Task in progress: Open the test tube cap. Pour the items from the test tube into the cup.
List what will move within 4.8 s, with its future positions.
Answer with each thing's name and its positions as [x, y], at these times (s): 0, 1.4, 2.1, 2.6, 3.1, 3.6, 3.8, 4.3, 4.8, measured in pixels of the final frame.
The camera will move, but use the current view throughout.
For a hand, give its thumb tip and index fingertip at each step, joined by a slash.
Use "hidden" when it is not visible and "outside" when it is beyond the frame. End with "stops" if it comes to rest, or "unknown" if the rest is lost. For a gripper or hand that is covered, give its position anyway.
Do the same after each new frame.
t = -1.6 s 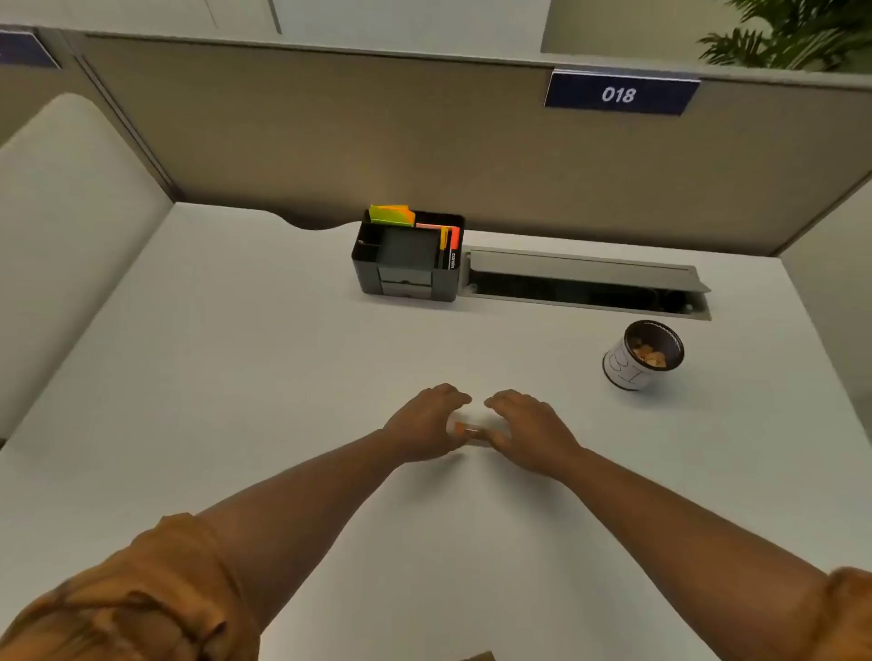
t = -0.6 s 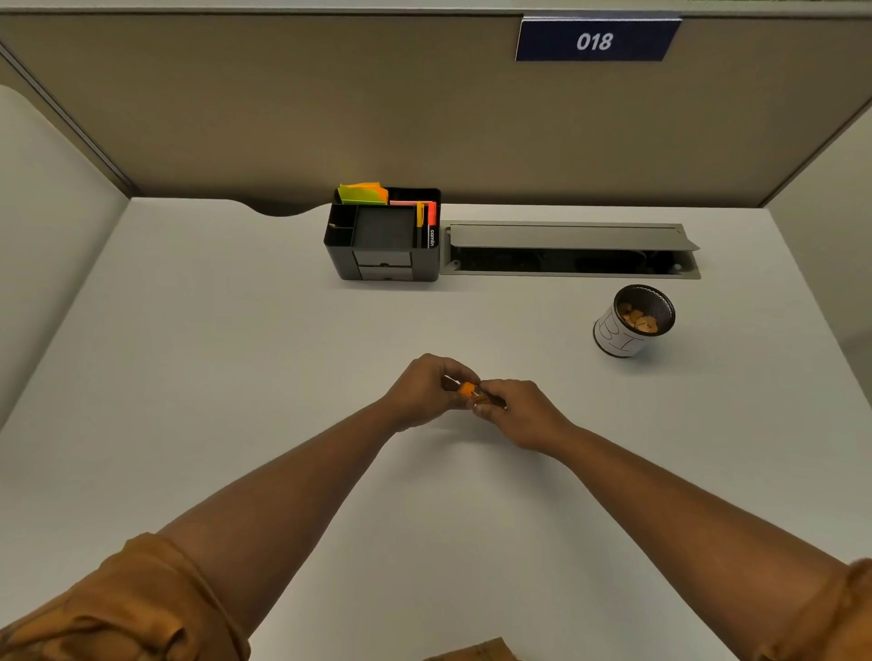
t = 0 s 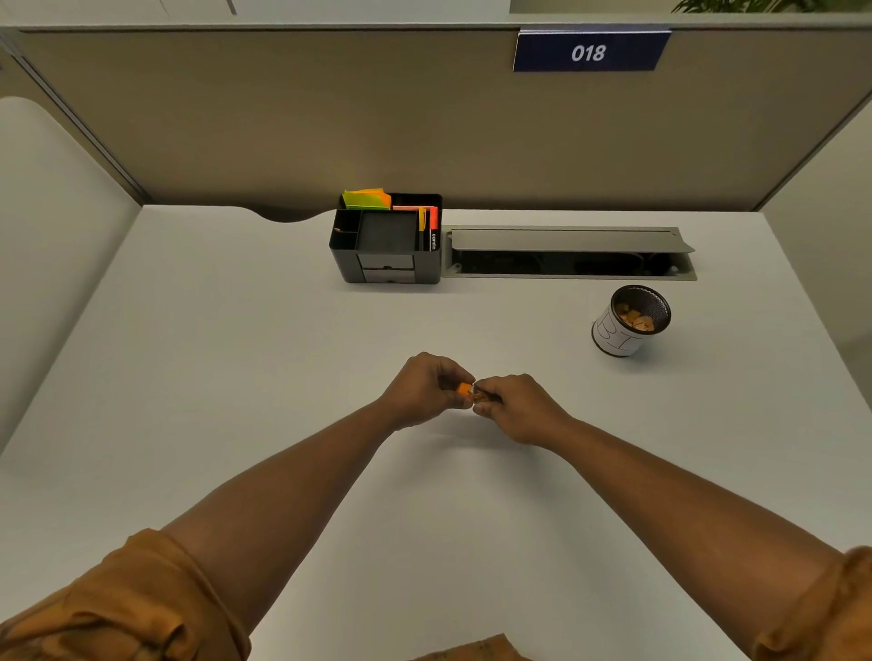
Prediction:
clear test tube: [486, 395] [578, 336] [652, 313] [670, 307] [661, 291] [660, 290] [660, 284] [661, 285] [662, 275]
left hand: [467, 404]/[471, 386] [478, 405]/[478, 413] [513, 434]/[515, 387] [527, 416]/[522, 378] [523, 414]/[521, 374] stops
right hand: [477, 406]/[476, 407] [576, 350]/[580, 323] [651, 322]/[663, 307] [655, 310]/[684, 290] [658, 292]/[670, 277] [659, 288]/[669, 276] [661, 286]/[679, 267] [662, 288]/[679, 270] [661, 277]/[690, 255]

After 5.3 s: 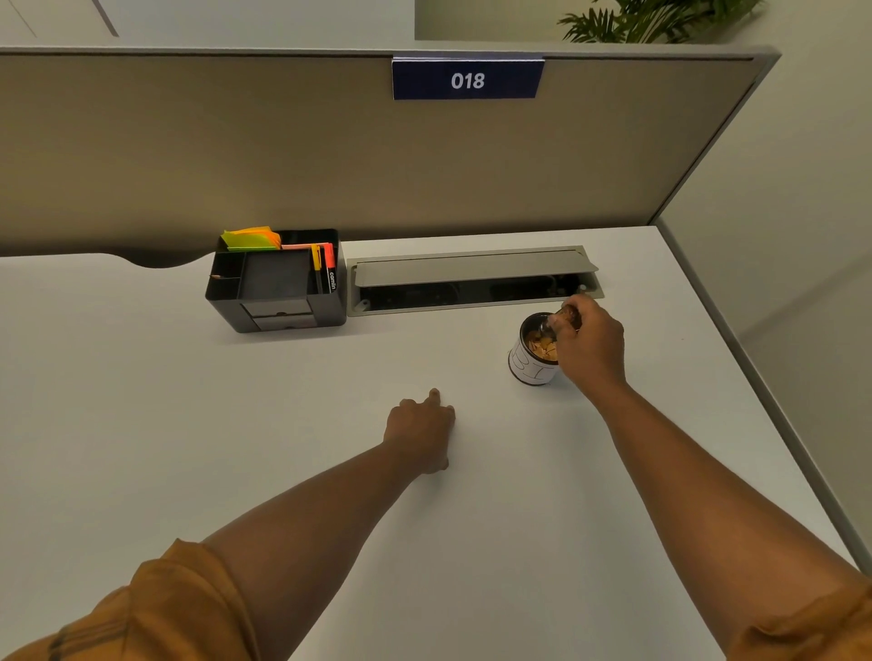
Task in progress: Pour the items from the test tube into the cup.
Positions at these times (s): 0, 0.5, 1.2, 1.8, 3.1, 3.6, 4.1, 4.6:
clear test tube: [557, 322] [574, 292] [569, 302] [568, 302] [564, 314] [566, 313] [571, 333] [505, 370]
left hand: [439, 461]/[441, 412] [439, 459]/[440, 413] [438, 460]/[440, 414] [439, 460]/[441, 411] [438, 459]/[440, 414] [439, 459]/[441, 412] [443, 461]/[438, 419] [406, 486]/[391, 440]
right hand: [556, 315]/[564, 304] [563, 290]/[592, 272] [561, 304]/[587, 283] [558, 307]/[575, 297] [563, 309]/[573, 302] [562, 313]/[578, 298] [569, 335]/[582, 323] [503, 383]/[512, 372]

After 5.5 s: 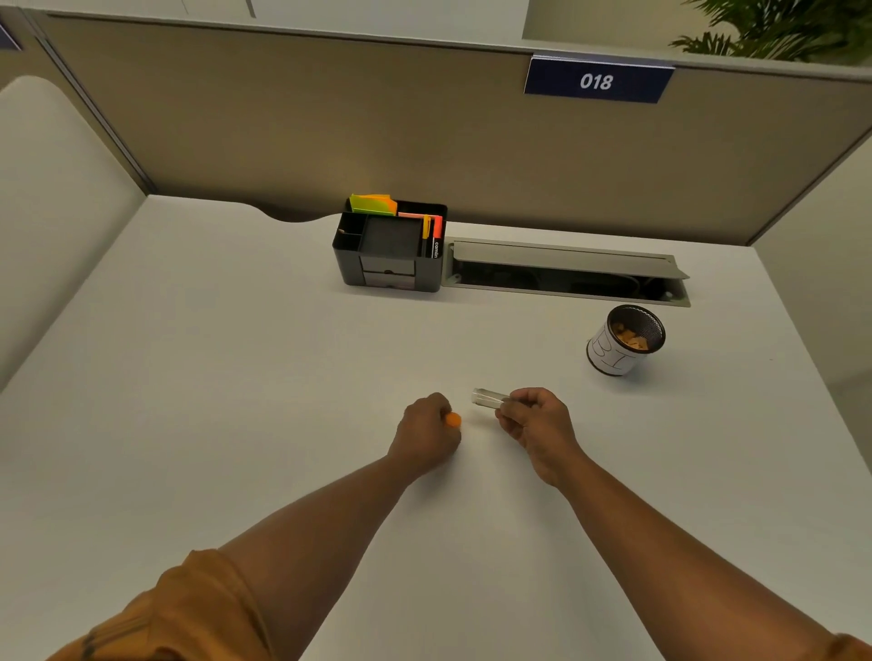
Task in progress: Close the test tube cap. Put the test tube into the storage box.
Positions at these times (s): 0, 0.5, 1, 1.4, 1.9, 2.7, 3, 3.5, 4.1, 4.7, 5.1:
clear test tube: [495, 399] [479, 404] [476, 405] [473, 408] [476, 404] [478, 410] [477, 399] [478, 400] [475, 395] [463, 364] [427, 281]
orange test tube cap: [452, 420] [447, 396] [453, 404] [451, 405] [456, 399] [453, 400] [451, 392] [455, 395] [456, 389] [443, 358] [406, 276]
left hand: [449, 421]/[447, 420] [450, 403]/[452, 392] [447, 388]/[453, 410] [445, 389]/[451, 409] [454, 407]/[457, 390] [458, 413]/[458, 392] [460, 403]/[454, 386] [450, 399]/[455, 384] [451, 392]/[454, 381] [403, 386]/[411, 375] [388, 373]/[397, 360]
right hand: [501, 409]/[508, 400] [489, 417]/[488, 399] [482, 420]/[482, 399] [481, 417]/[480, 400] [493, 394]/[485, 409] [501, 382]/[485, 436] [480, 405]/[482, 397] [483, 405]/[482, 398] [480, 401]/[479, 394] [463, 364]/[461, 351] [427, 285]/[425, 275]

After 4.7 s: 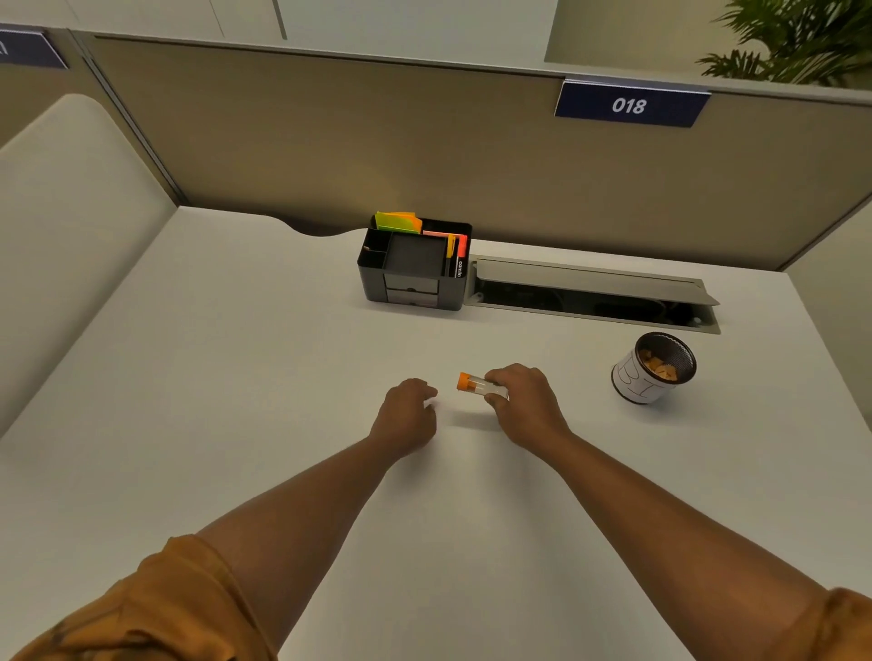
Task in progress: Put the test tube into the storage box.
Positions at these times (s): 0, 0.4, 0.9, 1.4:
clear test tube: [486, 388] [452, 303] [417, 259] [416, 264]
orange test tube cap: [466, 382] [432, 297] [401, 256] [400, 261]
left hand: [425, 408]/[432, 397] [409, 394]/[418, 380] [402, 358]/[412, 347] [402, 360]/[413, 349]
right hand: [486, 389]/[484, 375] [452, 307]/[451, 297] [421, 265]/[421, 254] [423, 268]/[424, 248]

